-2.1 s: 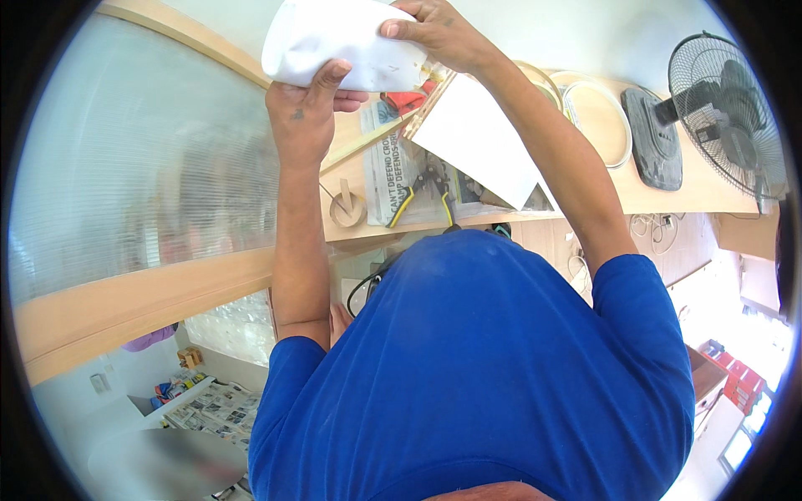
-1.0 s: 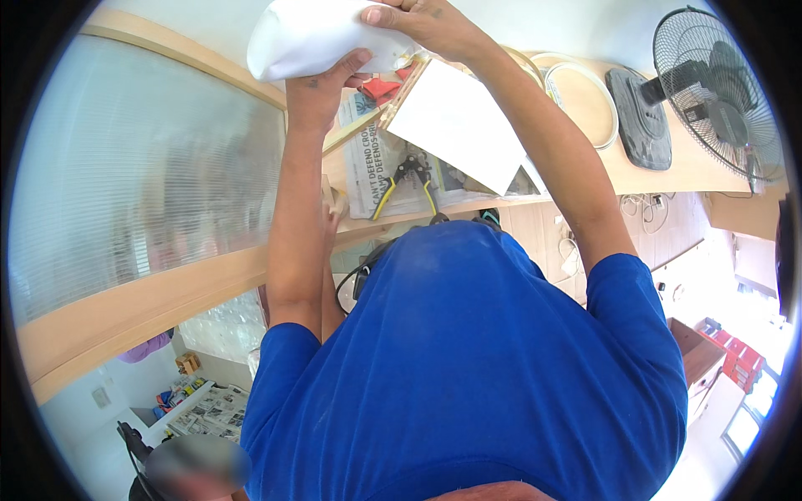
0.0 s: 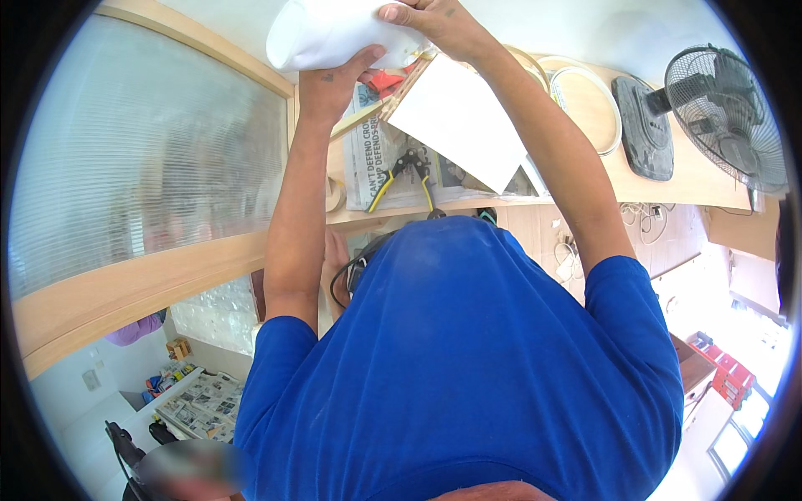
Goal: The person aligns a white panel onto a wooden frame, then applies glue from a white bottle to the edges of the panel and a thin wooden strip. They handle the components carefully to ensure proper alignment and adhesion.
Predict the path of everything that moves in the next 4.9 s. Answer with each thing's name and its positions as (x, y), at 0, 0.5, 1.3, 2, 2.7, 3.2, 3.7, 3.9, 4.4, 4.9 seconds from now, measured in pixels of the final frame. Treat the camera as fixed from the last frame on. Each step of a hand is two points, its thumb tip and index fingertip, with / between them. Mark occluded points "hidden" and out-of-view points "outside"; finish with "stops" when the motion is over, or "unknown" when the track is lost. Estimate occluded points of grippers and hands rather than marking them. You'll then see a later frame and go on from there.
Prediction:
white glue bottle: (345, 31) (341, 50) (332, 72) (328, 82) (325, 74) (331, 74) (326, 104) (333, 99) (321, 121) (298, 168)
left hand: (382, 48)/(366, 37) (374, 64)/(362, 52) (360, 79)/(351, 66) (360, 83)/(353, 75) (361, 79)/(350, 71) (366, 82)/(356, 76) (358, 104)/(356, 98) (361, 99)/(359, 91) (339, 122)/(341, 112) (323, 160)/(312, 147)
right hand: (375, 12)/(374, 18) (422, 153)/(453, 79) unknown

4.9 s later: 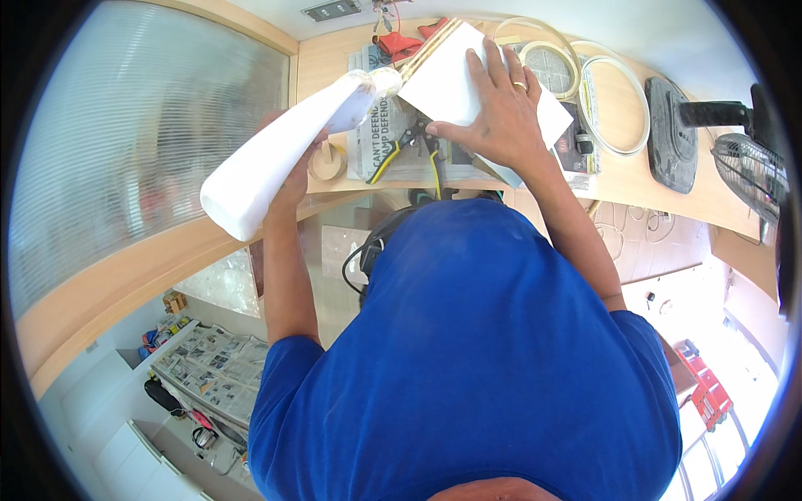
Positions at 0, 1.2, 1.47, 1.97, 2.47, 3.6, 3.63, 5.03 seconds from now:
white glue bottle: (293, 140) (358, 24) (340, 39) (334, 29) (322, 46) (288, 109) (286, 112) (344, 31)
left hand: (321, 133)/(309, 117) (386, 27)/(382, 20) (370, 40)/(369, 32) (371, 30)/(366, 20) (355, 49)/(352, 41) (318, 107)/(315, 96) (314, 109)/(311, 99) (374, 33)/(370, 26)

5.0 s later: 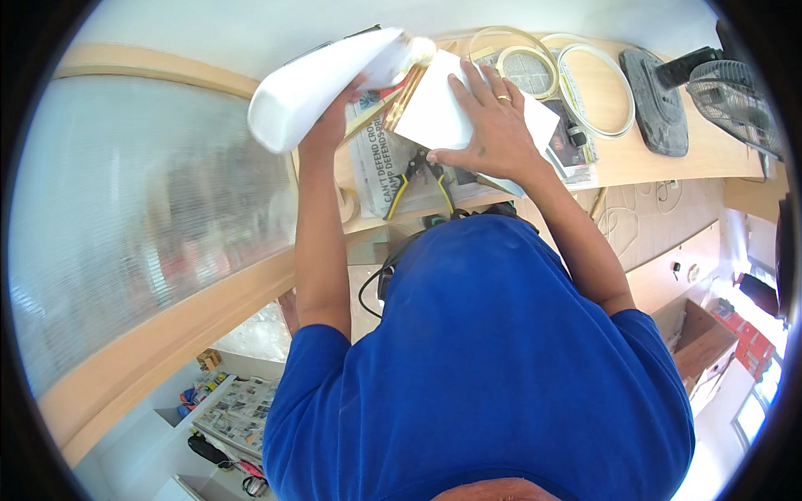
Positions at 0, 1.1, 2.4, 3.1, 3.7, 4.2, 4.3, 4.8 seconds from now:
white glue bottle: (332, 80) (242, 132) (295, 168) (290, 165) (333, 60) (332, 61) (339, 55) (307, 110)
left hand: (360, 78)/(355, 72) (307, 110)/(296, 101) (325, 159)/(315, 151) (318, 155)/(311, 149) (370, 62)/(353, 48) (370, 65)/(354, 50) (372, 63)/(357, 49) (342, 107)/(321, 90)
right hand: (434, 156)/(457, 76) (253, 138)/(258, 93) (447, 136)/(441, 72) (450, 136)/(445, 69) (451, 135)/(460, 61) unknown

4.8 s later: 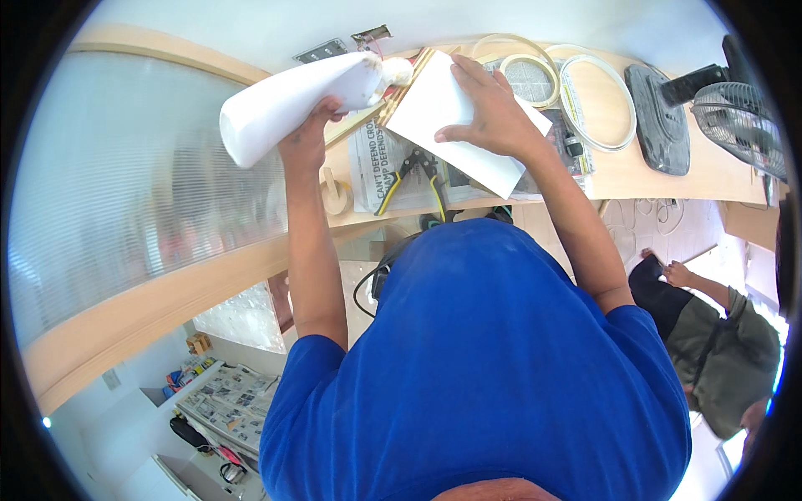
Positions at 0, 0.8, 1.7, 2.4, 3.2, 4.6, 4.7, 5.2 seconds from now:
white glue bottle: (307, 100) (284, 159) (345, 70) (334, 75) (309, 126) (296, 151) (289, 168) (311, 136)
left hand: (340, 100)/(322, 83) (313, 152)/(300, 140) (372, 71)/(367, 59) (367, 75)/(353, 61) (335, 113)/(329, 103) (325, 140)/(310, 129) (319, 152)/(303, 141) (340, 121)/(335, 113)

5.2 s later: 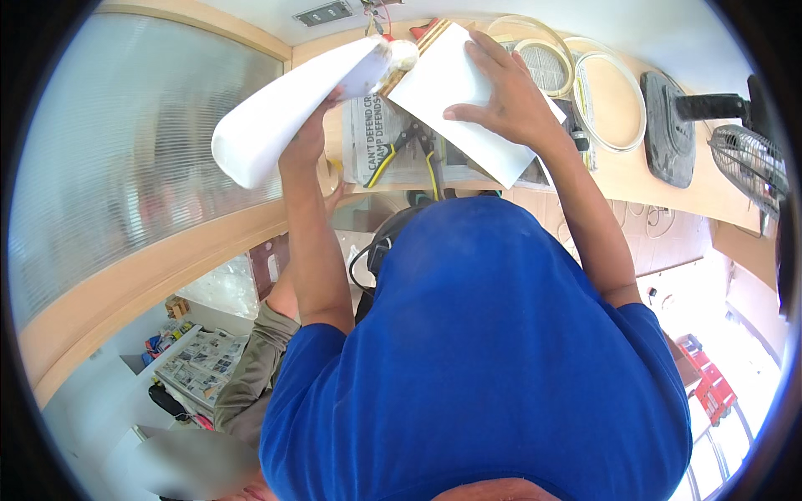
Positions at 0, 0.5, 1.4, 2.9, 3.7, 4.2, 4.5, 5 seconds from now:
white glue bottle: (303, 103) (294, 114) (321, 78) (353, 31) (354, 28) (369, 8) outside (404, 21)
left hand: (337, 88)/(332, 79) (324, 97)/(320, 87) (335, 69)/(328, 58) (369, 74)/(351, 55) (372, 69)/(352, 54) (382, 53)/(368, 35) (400, 50)/(384, 29) (411, 62)/(403, 35)
right hand: (451, 113)/(473, 45) (448, 114)/(473, 46) (451, 111)/(472, 45) (467, 95)/(492, 35) (467, 95)/(491, 33) (467, 92)/(491, 32) (479, 83)/(489, 30) (481, 103)/(501, 44)

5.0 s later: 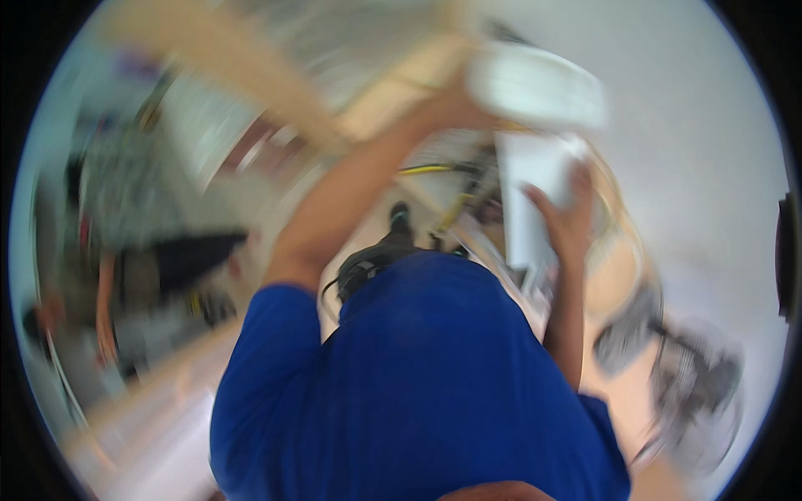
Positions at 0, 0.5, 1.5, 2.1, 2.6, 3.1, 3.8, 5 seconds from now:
white glue bottle: (536, 88) (536, 78) (552, 78) (433, 47) (427, 58) (436, 33) (429, 42) (518, 88)
thin curled wooden edging strip: (602, 161) (602, 161) (602, 161) (602, 161) (602, 161) (602, 161) (602, 175) (671, 185)
left hand: (511, 117)/(525, 96) (503, 87)/(519, 76) (526, 81)/(529, 64) (403, 42)/(415, 45) (361, 60)/(387, 59) (408, 43)/(424, 40) (442, 48)/(455, 46) (597, 144)/(593, 137)
right hand: (528, 188)/(577, 162) (499, 177)/(554, 146) (500, 174)/(555, 143) (554, 182)/(580, 165) (592, 251)/(589, 250) (555, 208)/(559, 199) (601, 209)/(603, 208) (677, 216)/(680, 206)

